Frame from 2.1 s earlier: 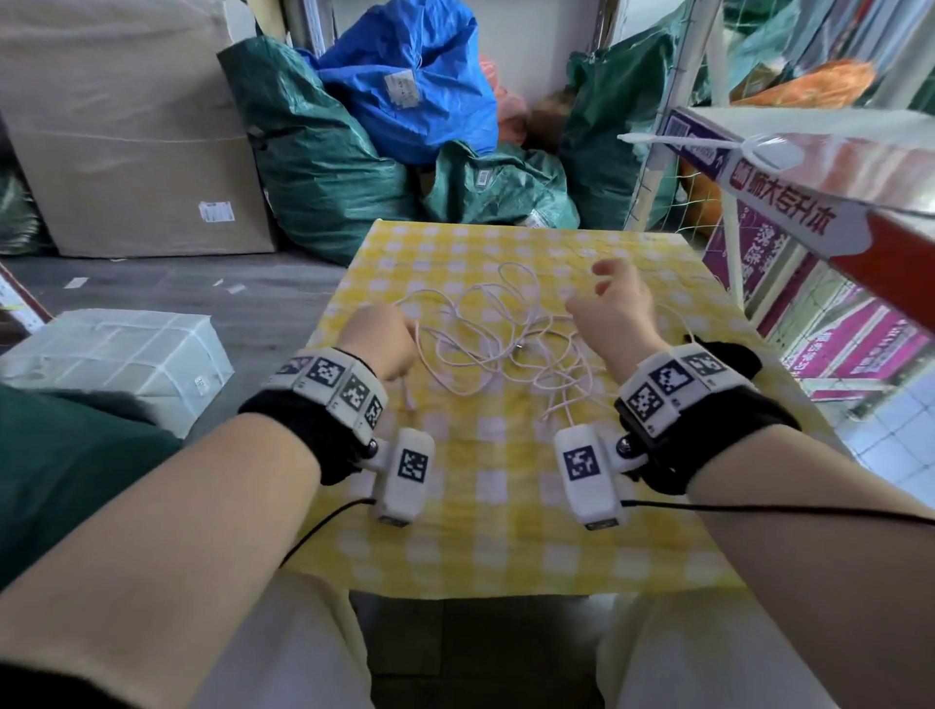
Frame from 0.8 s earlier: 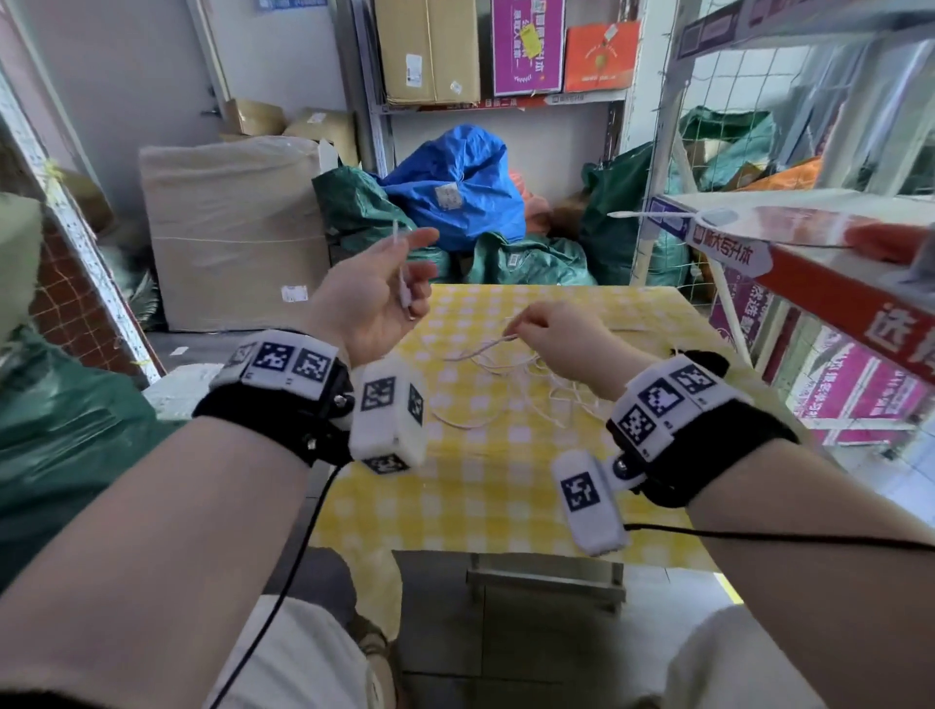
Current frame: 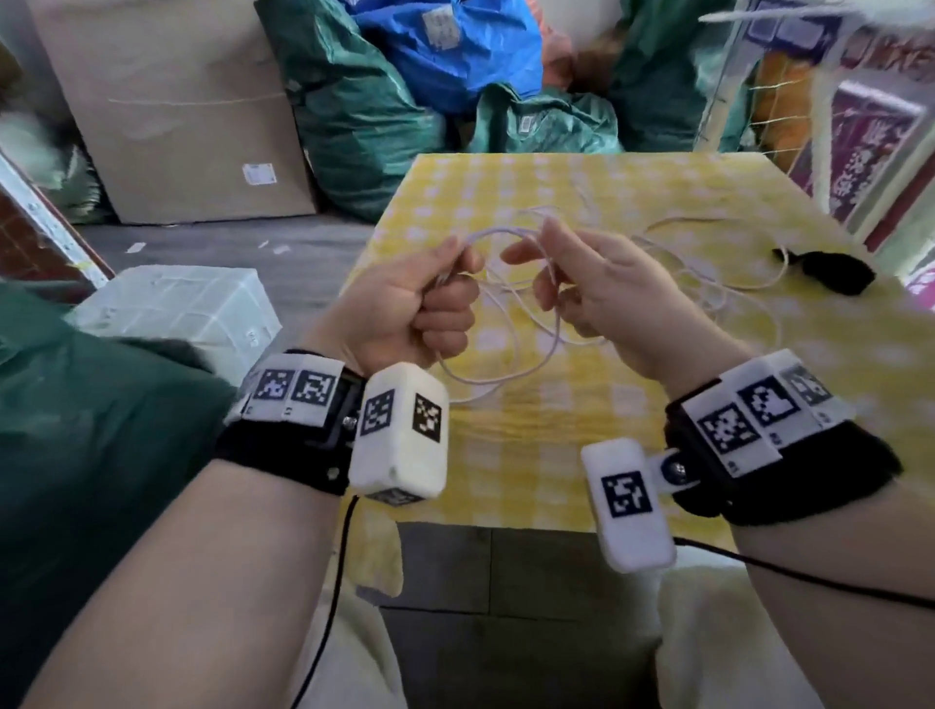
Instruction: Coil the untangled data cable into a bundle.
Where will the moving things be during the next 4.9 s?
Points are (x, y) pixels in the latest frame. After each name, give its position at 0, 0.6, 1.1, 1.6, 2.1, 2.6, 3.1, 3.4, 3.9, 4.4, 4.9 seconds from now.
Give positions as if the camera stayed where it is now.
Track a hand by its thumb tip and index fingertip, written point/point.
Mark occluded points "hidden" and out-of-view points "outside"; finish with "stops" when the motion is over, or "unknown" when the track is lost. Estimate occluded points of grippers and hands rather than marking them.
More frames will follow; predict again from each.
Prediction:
white data cable: (555, 314) (525, 286) (530, 340) (538, 317) (538, 315) (550, 301) (524, 295) (521, 295) (549, 301) (539, 282) (535, 266)
left hand: (465, 236)/(477, 267) (371, 244)/(371, 254) (393, 235)/(411, 229) (480, 258)/(489, 291) (470, 241)/(466, 276) (428, 238)/(427, 280) (422, 255)/(411, 288) (438, 258)/(426, 288) (459, 263)/(448, 299) (440, 248)/(446, 279) (450, 252)/(434, 290)
right hand: (542, 219)/(506, 260) (589, 227)/(596, 245) (509, 308)/(488, 311) (490, 272)/(508, 225) (504, 273)/(500, 258) (526, 263)/(516, 288) (561, 251)/(558, 282) (574, 258)/(566, 282) (529, 280)/(512, 308) (534, 292)/(510, 309) (554, 244)/(544, 282)

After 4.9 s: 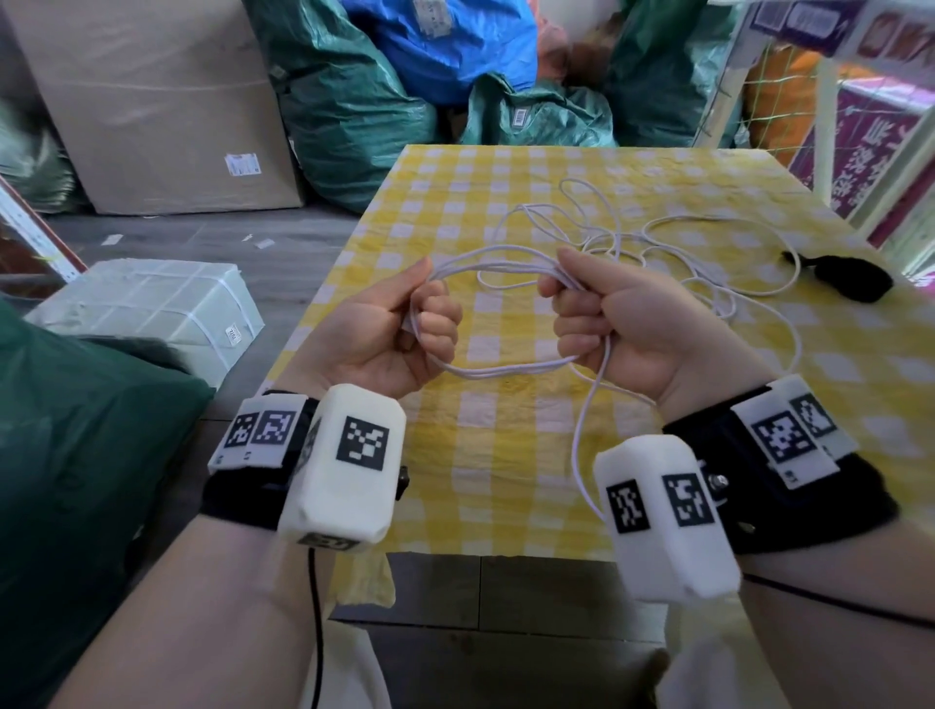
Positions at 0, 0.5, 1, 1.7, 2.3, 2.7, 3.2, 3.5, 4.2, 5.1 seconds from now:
white data cable: (533, 270) (532, 269) (507, 279) (514, 266) (502, 284) (498, 289) (500, 272) (530, 269) (468, 305) (603, 469)
left hand: (437, 253)/(418, 296) (458, 261)/(448, 301) (349, 257)/(362, 274) (356, 242)/(345, 272) (334, 245)/(348, 265) (263, 263)/(254, 280) (337, 247)/(362, 266) (367, 256)/(404, 283) (132, 216)/(44, 268) (451, 245)/(503, 353)
right hand: (553, 246)/(542, 288) (555, 252)/(552, 284) (547, 310)/(533, 296) (542, 319)/(507, 299) (536, 375)/(507, 365) (561, 351)/(550, 343) (533, 362)/(491, 337) (525, 383)/(509, 390) (659, 364)/(652, 390) (516, 199)/(508, 234)

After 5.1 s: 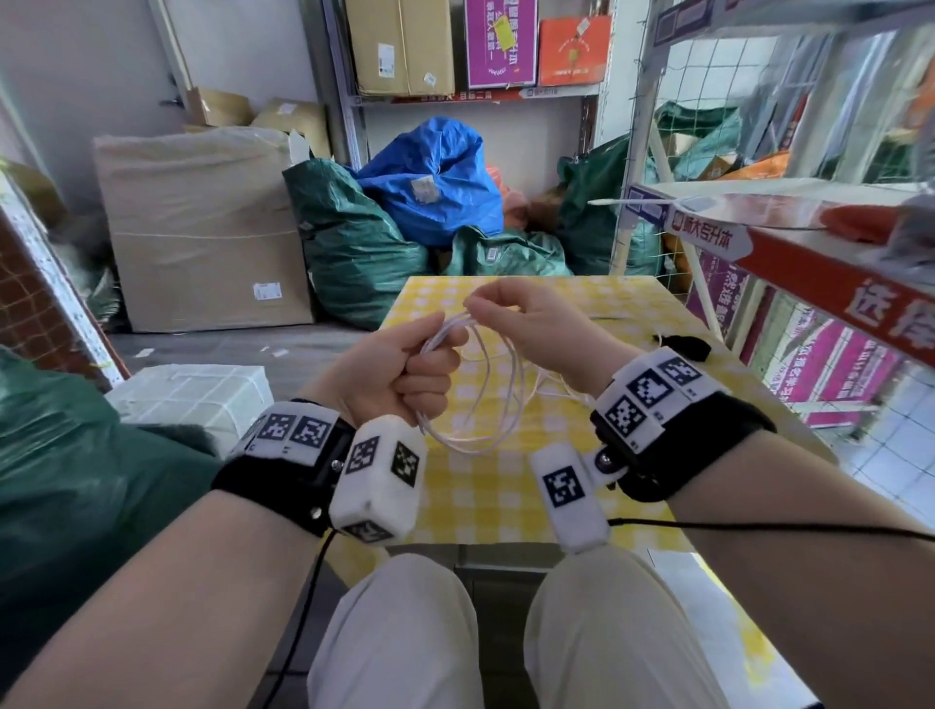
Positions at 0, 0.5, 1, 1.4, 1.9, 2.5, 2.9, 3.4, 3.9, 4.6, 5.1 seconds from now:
white data cable: (504, 387) (484, 356) (447, 330) (408, 348) (461, 390) (489, 372) (475, 353) (417, 346) (456, 398) (488, 381) (486, 361)
left hand: (449, 312)/(464, 337) (400, 314)/(398, 336) (349, 291)/(330, 314) (269, 319)/(255, 329) (432, 331)/(441, 346) (424, 294)/(416, 328) (386, 285)/(381, 310) (277, 327)/(268, 334) (441, 325)/(448, 337) (444, 305)/(421, 341) (403, 285)/(402, 315)
right hand: (468, 299)/(468, 311) (496, 368)/(487, 371) (534, 328)/(547, 348) (553, 336)/(557, 348) (441, 354)/(435, 353) (472, 315)/(476, 350) (491, 338)/(500, 354) (563, 337)/(564, 344) (440, 366)/(427, 378) (485, 327)/(475, 339) (494, 364)/(499, 366)

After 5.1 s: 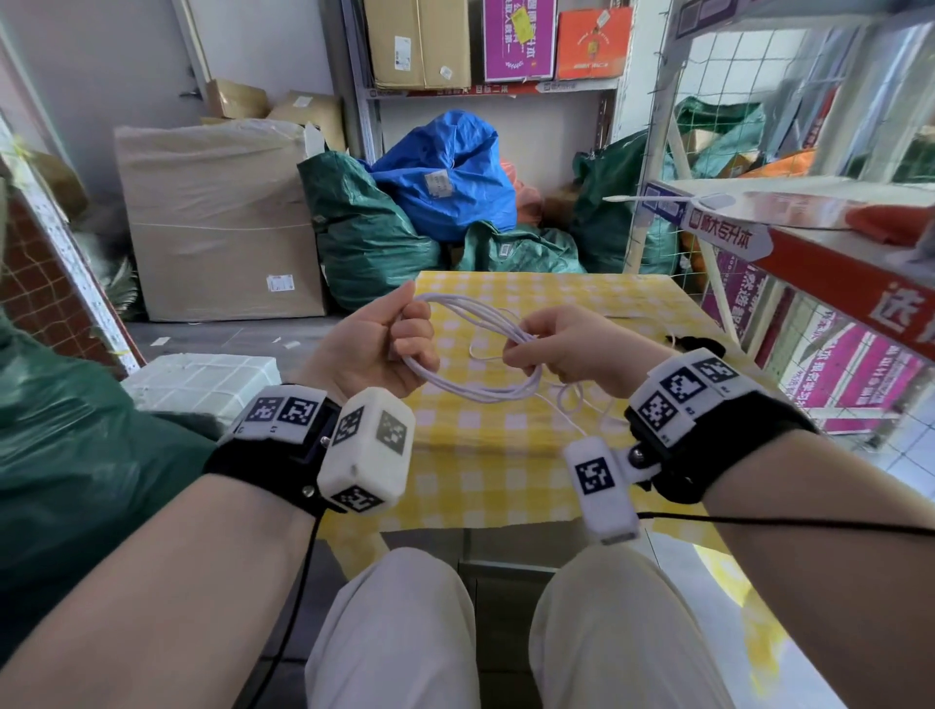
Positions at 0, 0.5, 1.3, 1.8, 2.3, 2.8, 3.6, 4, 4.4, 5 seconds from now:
white data cable: (494, 358) (463, 362) (443, 350) (490, 383) (489, 363) (487, 365) (475, 376) (491, 378) (485, 375) (465, 371)
left hand: (412, 280)/(411, 310) (384, 297)/(376, 322) (376, 279)/(383, 293) (469, 317)/(467, 353) (432, 286)/(428, 321) (431, 284)/(424, 322) (444, 303)/(436, 332) (452, 297)/(437, 330) (436, 318)/(424, 359) (424, 303)/(403, 332)
right hand: (503, 361)/(507, 364) (516, 338)/(536, 350) (520, 363)/(510, 381) (481, 319)/(501, 310) (504, 366)/(507, 368) (506, 383)/(493, 370) (530, 387)/(504, 372) (481, 366)/(468, 357) (491, 326)/(510, 361) (495, 352)/(512, 373)

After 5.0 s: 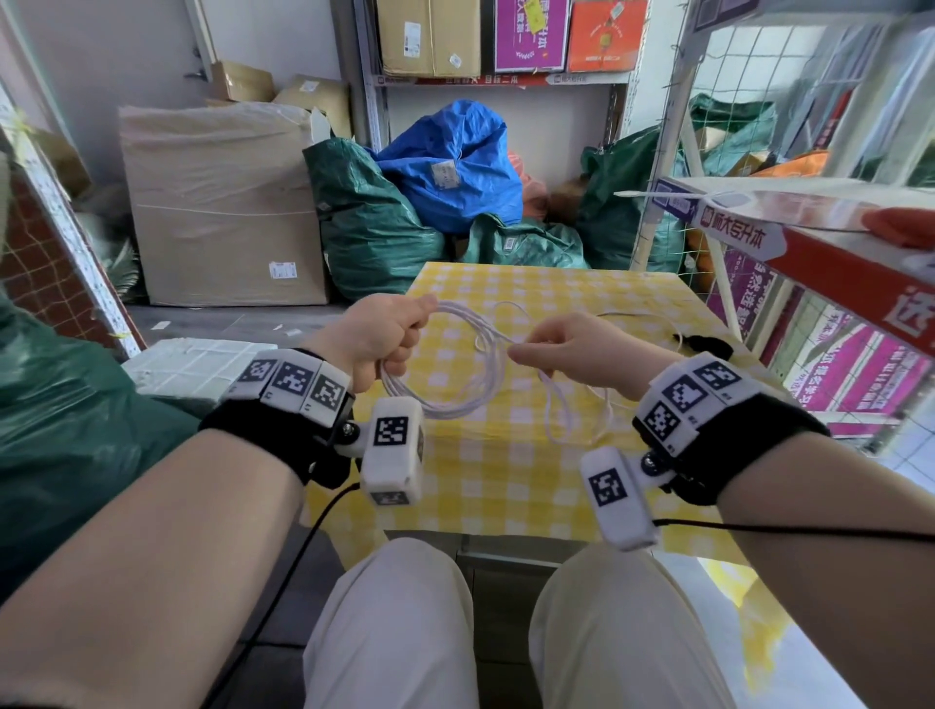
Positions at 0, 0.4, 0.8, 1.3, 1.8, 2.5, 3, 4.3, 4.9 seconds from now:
white data cable: (475, 363) (427, 333) (420, 326) (425, 322) (459, 352) (504, 388) (492, 366) (486, 355) (489, 341)
left hand: (435, 293)/(414, 321) (347, 282)/(340, 307) (340, 275)/(332, 298) (332, 283)/(325, 302) (388, 268)/(374, 296) (488, 347)/(481, 353) (465, 304)/(433, 325) (465, 266)/(436, 309) (434, 262)/(424, 315)
right hand: (505, 345)/(521, 366) (558, 346)/(559, 359) (546, 371)/(556, 370) (603, 328)/(597, 355) (528, 312)/(549, 316) (486, 334)/(503, 344) (500, 323)/(515, 349) (489, 328)/(487, 364) (494, 297)/(511, 327)

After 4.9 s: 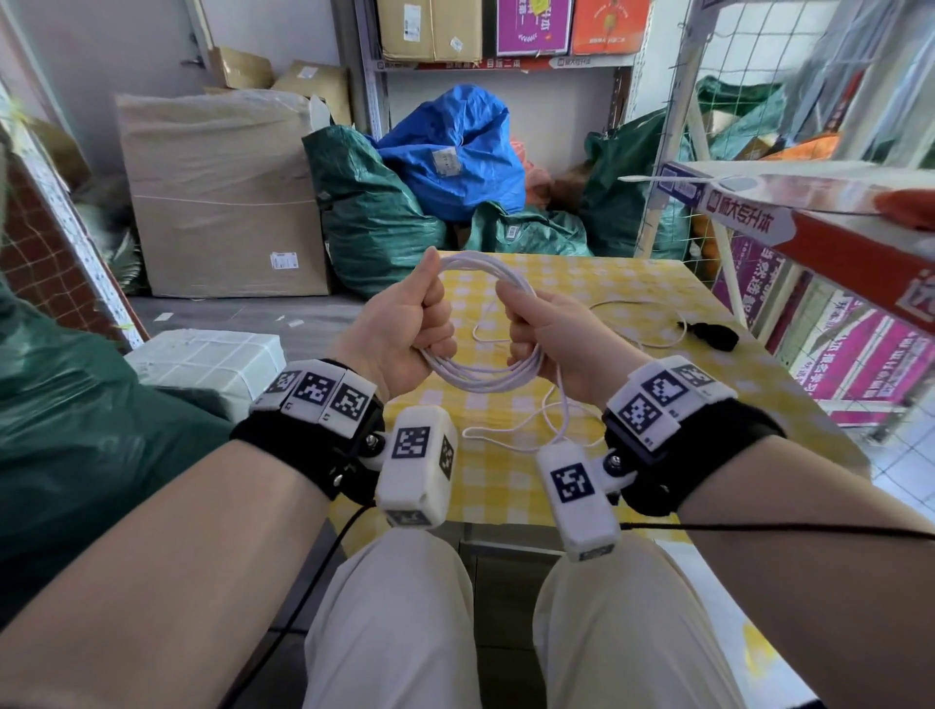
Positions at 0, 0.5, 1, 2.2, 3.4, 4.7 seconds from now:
white data cable: (489, 329) (502, 413) (493, 411) (498, 370) (492, 350) (489, 357)
left hand: (433, 248)/(424, 302) (504, 356)/(492, 364) (495, 344)/(490, 367) (474, 314)/(479, 339) (436, 311)/(441, 333) (461, 311)/(457, 338)
right hand: (495, 284)/(513, 314) (468, 382)/(491, 384) (494, 374)/(494, 339) (491, 330)/(503, 342) (504, 347)/(492, 346) (488, 365)/(493, 372)

